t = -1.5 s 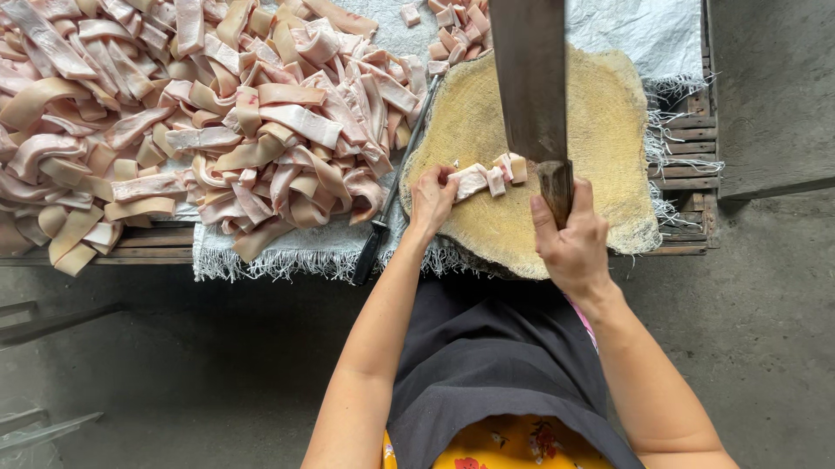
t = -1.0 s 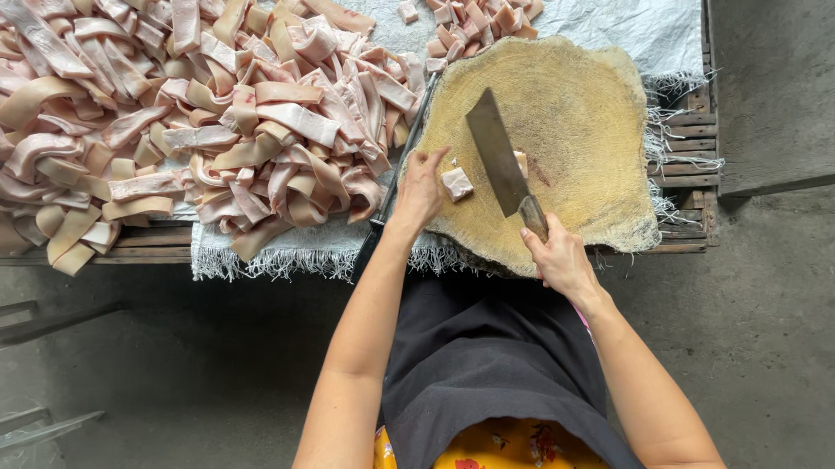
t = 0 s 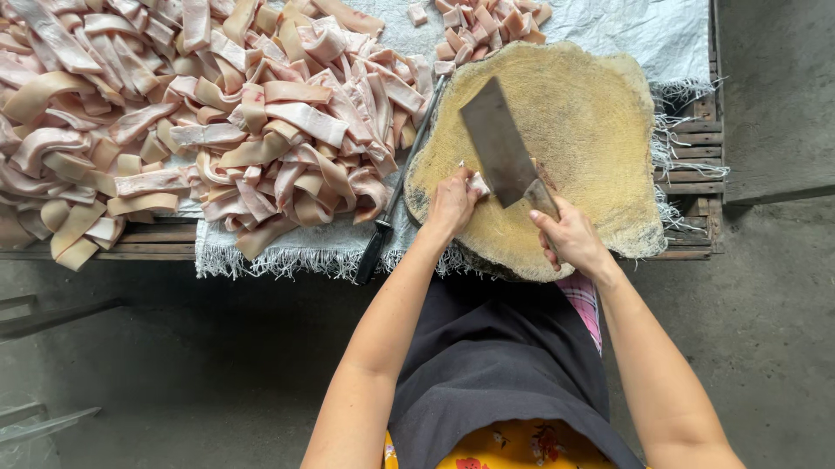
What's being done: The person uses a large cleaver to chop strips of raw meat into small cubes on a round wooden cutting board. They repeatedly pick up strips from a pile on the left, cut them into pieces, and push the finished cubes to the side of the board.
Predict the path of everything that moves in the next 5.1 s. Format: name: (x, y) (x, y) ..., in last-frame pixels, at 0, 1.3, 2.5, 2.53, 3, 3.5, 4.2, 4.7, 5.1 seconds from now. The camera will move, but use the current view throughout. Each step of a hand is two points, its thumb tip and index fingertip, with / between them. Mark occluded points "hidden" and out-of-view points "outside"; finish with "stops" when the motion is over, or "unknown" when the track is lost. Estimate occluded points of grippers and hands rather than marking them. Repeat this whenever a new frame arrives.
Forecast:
large cleaver: (502, 147) (530, 145) (489, 147) (489, 145) (576, 90) (491, 146) (519, 115) (493, 151) (478, 150)
pale strip of pork skin: hidden (475, 154) (457, 191) (457, 190) (448, 190) (443, 197) (455, 186) (454, 187) (466, 180)
left hand: (478, 187)/(471, 172) (453, 179)/(460, 167) (419, 195)/(418, 186) (418, 196)/(418, 186) (414, 197)/(413, 188) (416, 200)/(415, 190) (437, 183)/(433, 175) (443, 180)/(439, 172) (455, 179)/(450, 170)
right hand: (532, 213)/(535, 209) (539, 215)/(554, 215) (515, 216)/(531, 207) (517, 216)/(531, 209) (574, 189)/(583, 189) (516, 215)/(526, 207) (539, 195)/(548, 192) (520, 220)/(531, 217) (507, 225)/(522, 213)

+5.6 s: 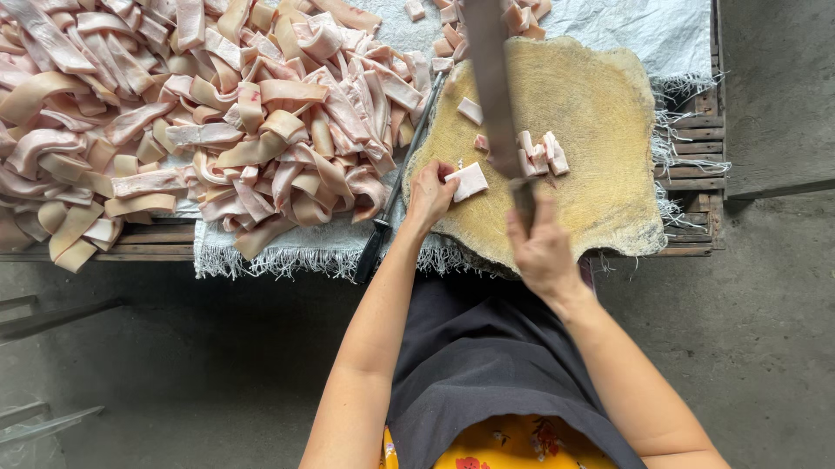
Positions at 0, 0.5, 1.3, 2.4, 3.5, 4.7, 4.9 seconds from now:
large cleaver: (496, 98) (532, 122) (493, 147) (490, 107) (477, 151) (505, 124) (526, 90)
left hand: (455, 178)/(448, 171) (438, 194)/(455, 167) (472, 182)/(463, 168) (406, 149)/(403, 134) (360, 126)/(338, 121) (423, 194)/(416, 194) (422, 194)/(416, 194)
right hand: (509, 215)/(523, 206) (545, 214)/(550, 204) (523, 218)/(524, 218) (514, 226)/(527, 217) (513, 223)/(522, 216) (532, 212)/(547, 199) (533, 211)/(547, 197)

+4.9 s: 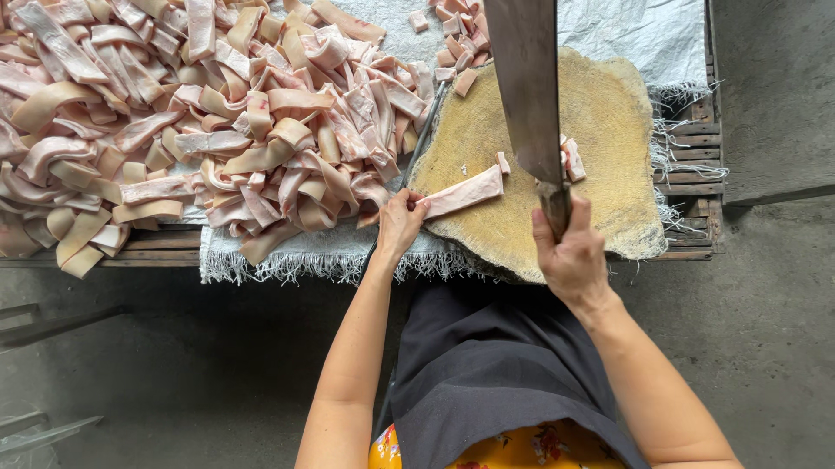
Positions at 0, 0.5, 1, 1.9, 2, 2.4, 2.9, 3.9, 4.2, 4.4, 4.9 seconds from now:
large cleaver: (530, 98) (512, 128) (542, 90) (534, 107) (544, 95) (491, 149) (481, 151) (511, 129) (567, 85) (476, 138) (525, 107)
left hand: (426, 199)/(420, 199) (435, 195)/(429, 193) (419, 198)/(411, 194) (415, 197)/(411, 194) (415, 198)/(411, 194) (417, 197)/(411, 193) (429, 193)/(424, 191) (443, 190)/(437, 186) (428, 194)/(423, 192) stops
right hand: (537, 215)/(550, 202) (537, 209)/(545, 204) (546, 202)/(558, 189) (545, 195)/(556, 184) (549, 193)/(563, 184) (519, 216)/(529, 214) (509, 218)/(526, 205) (532, 208)/(534, 210) (561, 193)/(568, 193) (498, 224)/(508, 216) (543, 196)/(551, 190)

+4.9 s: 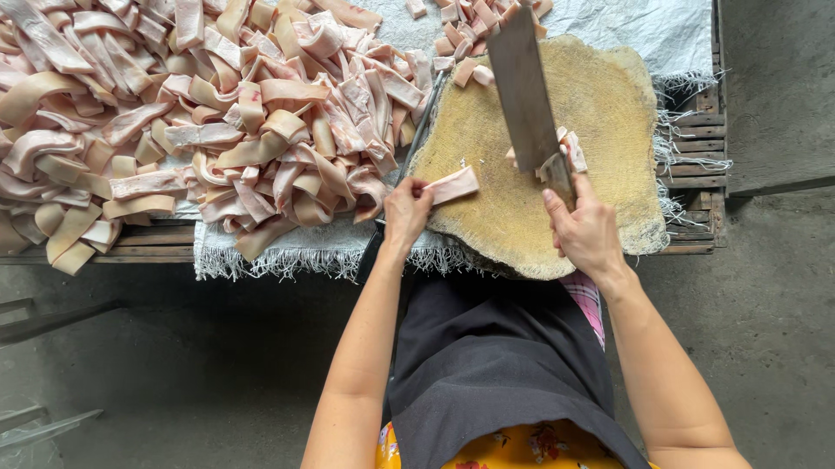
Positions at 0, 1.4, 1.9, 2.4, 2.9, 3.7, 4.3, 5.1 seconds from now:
large cleaver: (526, 100) (564, 87) (509, 115) (485, 161) (537, 147) (521, 146) (506, 147) (554, 84)
pale strip of pork skin: (451, 186) (475, 170) (465, 176) hidden hidden hidden hidden hidden
pale strip of pork skin: hidden hidden hidden hidden (371, 118) (457, 196) (458, 197) (466, 189)
left hand: (428, 189)/(424, 186) (459, 168)/(456, 161) (462, 175)/(459, 165) (397, 148)/(370, 144) (378, 118)/(379, 111) (419, 206)/(415, 201) (425, 203)/(420, 200) (443, 194)/(437, 191)
right hand: (545, 192)/(552, 185) (550, 199)/(562, 192) (527, 202)/(536, 196) (519, 230)/(530, 225) (552, 221)/(570, 218) (541, 217)/(556, 207) (533, 216)/(543, 212) (554, 194)/(568, 184)

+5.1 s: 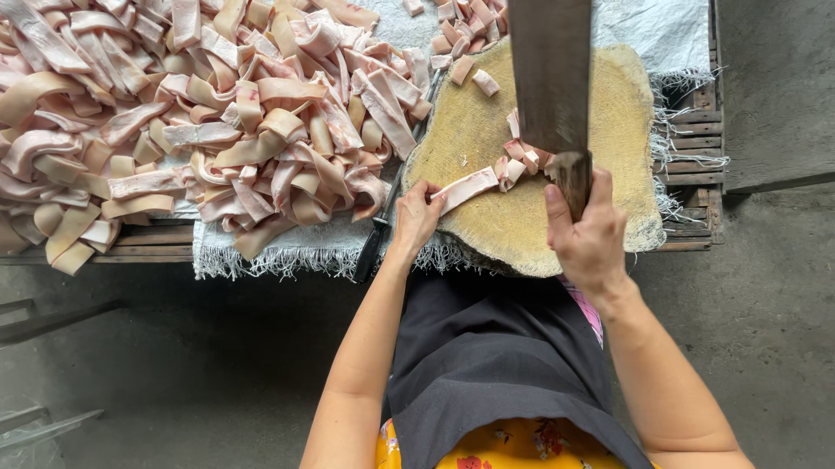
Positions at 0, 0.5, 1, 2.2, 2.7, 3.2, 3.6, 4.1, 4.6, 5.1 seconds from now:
large cleaver: (553, 85) (518, 92) (491, 138) (504, 165) (517, 156) (524, 151) (524, 152) (520, 149) (513, 154) (485, 148)
pale strip of pork skin: hidden hidden hidden hidden hidden (427, 126) (438, 126) (438, 73) (458, 185) (454, 189)
left hand: (443, 194)/(437, 190) (448, 189)/(444, 185) (451, 186)/(448, 181) (411, 134)/(378, 131) (403, 117)/(384, 115) (375, 97)/(380, 98) (457, 146)/(440, 111) (432, 66)/(431, 60) (417, 191)/(414, 185) (415, 195)/(410, 191)
right hand: (552, 195)/(567, 184) (536, 200)/(549, 186) (519, 218)/(533, 200) (535, 238)/(546, 231) (533, 229)/(551, 218) (540, 222)/(558, 216) (539, 223)/(559, 215) (537, 223)/(555, 214) (534, 221)/(550, 212) (511, 215)/(528, 203)

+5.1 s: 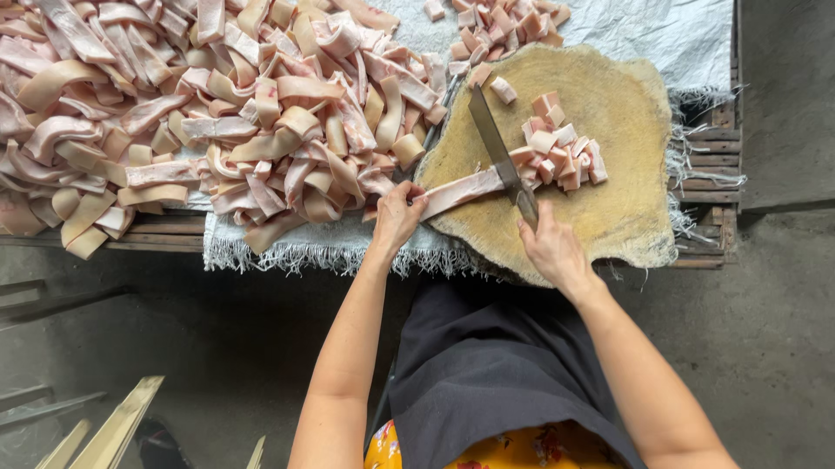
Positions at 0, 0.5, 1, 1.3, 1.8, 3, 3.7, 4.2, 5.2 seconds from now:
large cleaver: (496, 149) (502, 118) (546, 93) (497, 148) (485, 150) (462, 156) (472, 172) (536, 148) (524, 101)
pale strip of pork skin: hidden hidden hidden hidden hidden hidden hidden (429, 120) (474, 183)
left hand: (423, 194)/(418, 189) (429, 192)/(425, 187) (436, 190)/(430, 186) (440, 190)/(436, 185) (451, 184)/(448, 179) (459, 180)/(456, 175) (411, 156)/(408, 128) (434, 122)/(430, 122) (442, 188)/(433, 182)
right hand: (519, 217)/(536, 206) (515, 210)/(530, 197) (540, 204)/(555, 189) (520, 224)/(529, 225) (511, 222)/(527, 213) (496, 228)/(513, 221) (506, 245)/(516, 237) (548, 221)/(562, 221) (536, 206)/(552, 200)

